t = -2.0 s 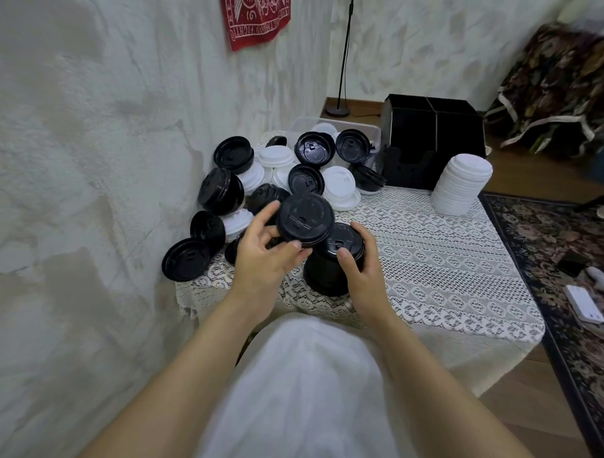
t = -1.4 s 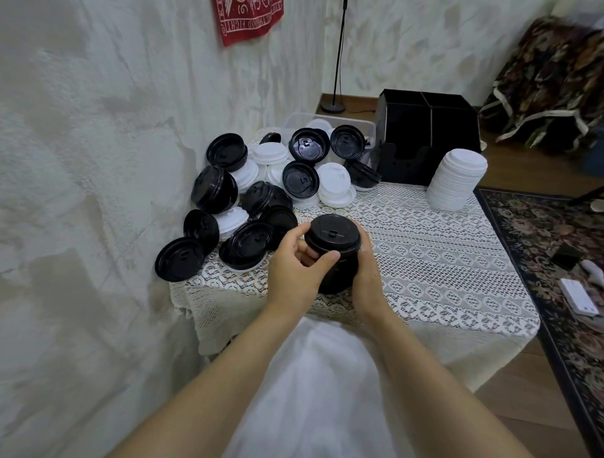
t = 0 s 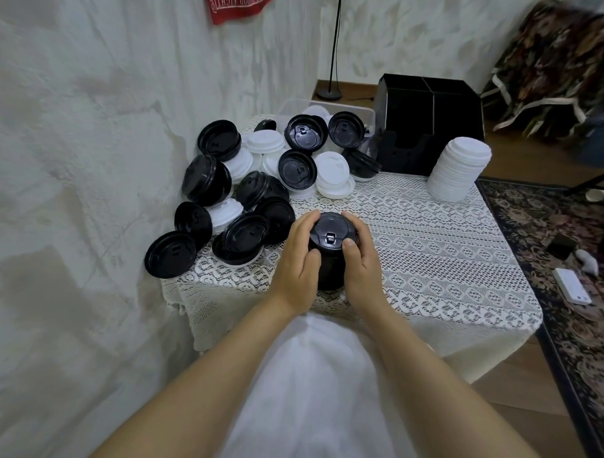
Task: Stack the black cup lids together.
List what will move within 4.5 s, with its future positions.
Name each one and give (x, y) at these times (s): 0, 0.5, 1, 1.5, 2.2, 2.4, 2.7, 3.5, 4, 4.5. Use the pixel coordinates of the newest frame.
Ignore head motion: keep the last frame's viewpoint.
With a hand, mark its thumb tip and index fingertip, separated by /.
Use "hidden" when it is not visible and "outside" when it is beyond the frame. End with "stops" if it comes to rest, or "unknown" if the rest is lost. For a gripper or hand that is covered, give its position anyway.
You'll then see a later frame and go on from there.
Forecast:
black cup lid: (245, 234) (245, 234) (247, 233) (249, 236) (306, 213) (323, 221) (324, 226) (331, 229) stops
left hand: (314, 248)/(318, 215) (311, 245)/(313, 208) (242, 259)/(243, 245) (244, 242)/(246, 236) (278, 179)/(292, 174) (303, 181)/(318, 185) (319, 184)/(331, 193) (339, 194)/(344, 203) (342, 245)/(329, 207) (344, 253)/(328, 211)
right hand: (343, 240)/(339, 215) (344, 238)/(341, 214) (345, 240)/(341, 215) (346, 241)/(340, 215) (344, 238)/(341, 213) (344, 235)/(339, 213) (352, 229)/(340, 211) (350, 231)/(346, 203) (352, 234)/(343, 210) (353, 242)/(343, 216)

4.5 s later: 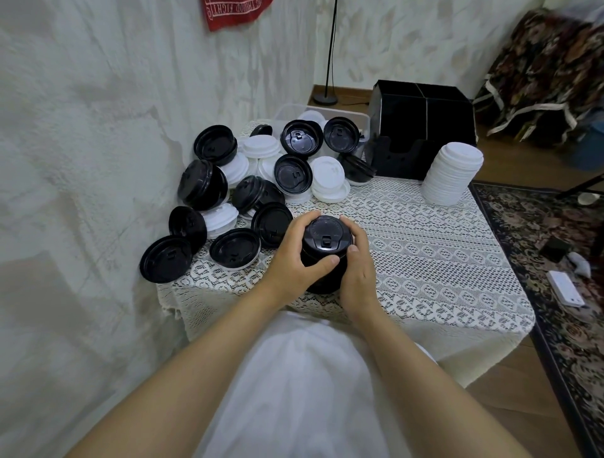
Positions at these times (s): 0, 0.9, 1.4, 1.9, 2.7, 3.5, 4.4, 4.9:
black cup lid: (272, 224) (272, 224) (277, 223) (275, 205) (318, 228) (325, 233) stops
left hand: (338, 257)/(323, 215) (299, 261)/(298, 218) (283, 248)/(281, 249) (264, 219)/(260, 210) (298, 237)/(292, 218) (307, 238)/(309, 209) (317, 240)/(318, 217) (317, 239)/(318, 216)
right hand: (348, 246)/(338, 220) (307, 259)/(337, 214) (309, 259)/(337, 215) (309, 258)/(337, 214) (310, 256)/(347, 206) (318, 250)/(337, 216) (340, 238)/(336, 223) (337, 229)/(322, 215)

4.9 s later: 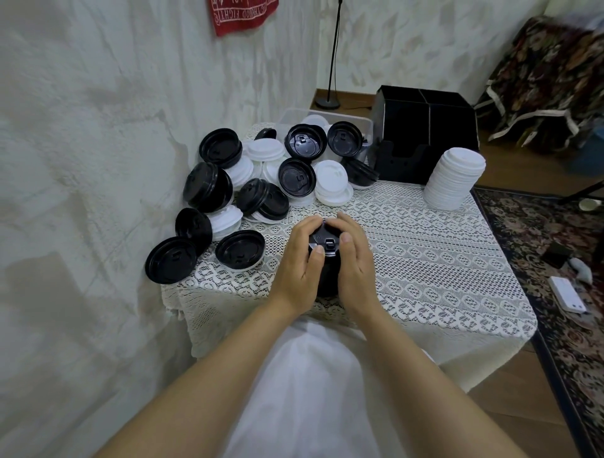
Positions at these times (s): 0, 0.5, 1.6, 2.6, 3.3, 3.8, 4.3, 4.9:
black cup lid: (240, 249) (240, 249) (265, 222) (326, 231) stops
left hand: (321, 242)/(322, 218) (282, 254)/(276, 234) (255, 238)/(256, 222) (313, 246)/(298, 226) (301, 243)/(297, 221) (312, 246)/(310, 218) (312, 248)/(309, 221) (246, 257)/(241, 225)
right hand: (341, 232)/(326, 218) (334, 234)/(322, 224) (336, 236)/(322, 225) (355, 219)/(339, 204) (323, 232)/(317, 216) (350, 224)/(332, 209) (345, 231)/(328, 215) (346, 233)/(329, 217)

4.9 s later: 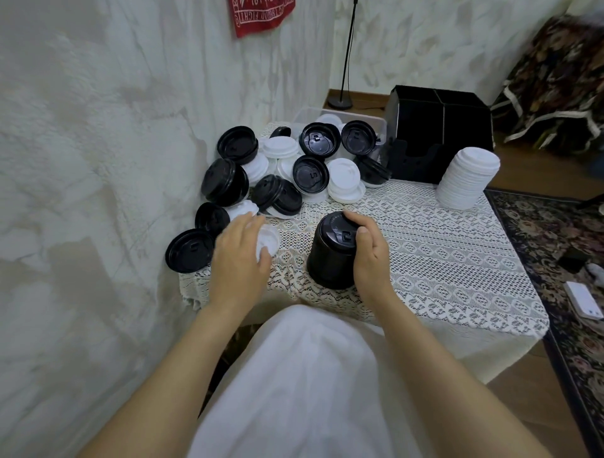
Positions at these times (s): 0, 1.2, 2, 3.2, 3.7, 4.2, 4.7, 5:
black cup lid: (211, 219) (233, 183) (258, 208) (271, 237) (274, 236) (278, 233) (295, 211) (336, 221)
black cup lid: (190, 250) (224, 187) (276, 235) stops
left hand: (261, 250)/(258, 219) (241, 211)/(241, 216) (253, 219)/(256, 232) (258, 200)/(257, 211) (287, 247)/(266, 216) (289, 246)/(275, 212) (300, 237)/(294, 193) (331, 246)/(336, 203)

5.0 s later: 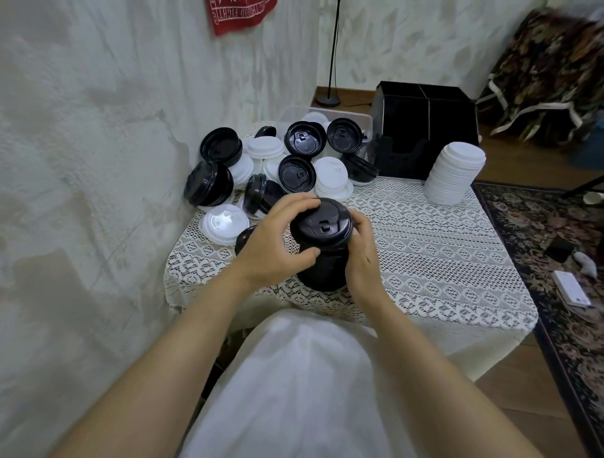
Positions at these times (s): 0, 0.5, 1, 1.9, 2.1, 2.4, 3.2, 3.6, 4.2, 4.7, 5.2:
black cup lid: (247, 241) (247, 241) (247, 241) (247, 241) (247, 241) (247, 241) (264, 239) (267, 238) (268, 221) (315, 210) (332, 212)
left hand: (317, 248)/(321, 204) (321, 250)/(330, 211) (324, 248)/(328, 208) (328, 252)/(325, 212) (329, 251)/(325, 210) (274, 244)/(262, 211) (277, 248)/(260, 214) (276, 246)/(260, 213) (283, 237)/(260, 203) (315, 242)/(313, 189) (325, 246)/(335, 198)
right hand: (347, 226)/(335, 213) (360, 217)/(336, 211) (354, 228)/(343, 210) (354, 234)/(342, 216) (335, 222)/(324, 209) (336, 224)/(322, 215) (337, 226)/(322, 216) (337, 226)/(322, 216) (338, 227)/(324, 217) (347, 220)/(326, 212) (353, 221)/(342, 201)

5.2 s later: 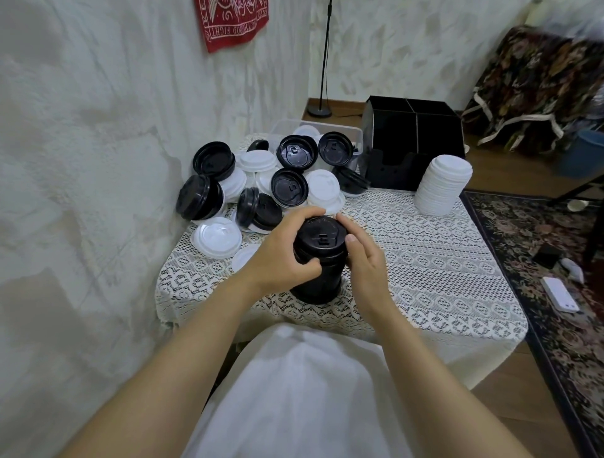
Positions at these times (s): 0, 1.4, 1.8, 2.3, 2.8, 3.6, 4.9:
stack of black cup lids: (318, 265) (320, 265) (317, 265) (317, 268) (317, 265) (351, 250) (459, 213)
black cup lid: (321, 235) (322, 242) (318, 244) (316, 247) (318, 245) (356, 229) (468, 192)
left hand: (316, 261)/(326, 213) (324, 264)/(320, 225) (315, 246)/(322, 226) (309, 250)/(319, 231) (311, 249)/(313, 223) (338, 229)/(339, 215) (448, 191)/(455, 192)
right hand: (345, 236)/(333, 215) (343, 245)/(331, 225) (333, 240)/(318, 233) (332, 244)/(318, 237) (327, 243)/(322, 224) (375, 230)/(366, 215) (490, 198)/(465, 193)

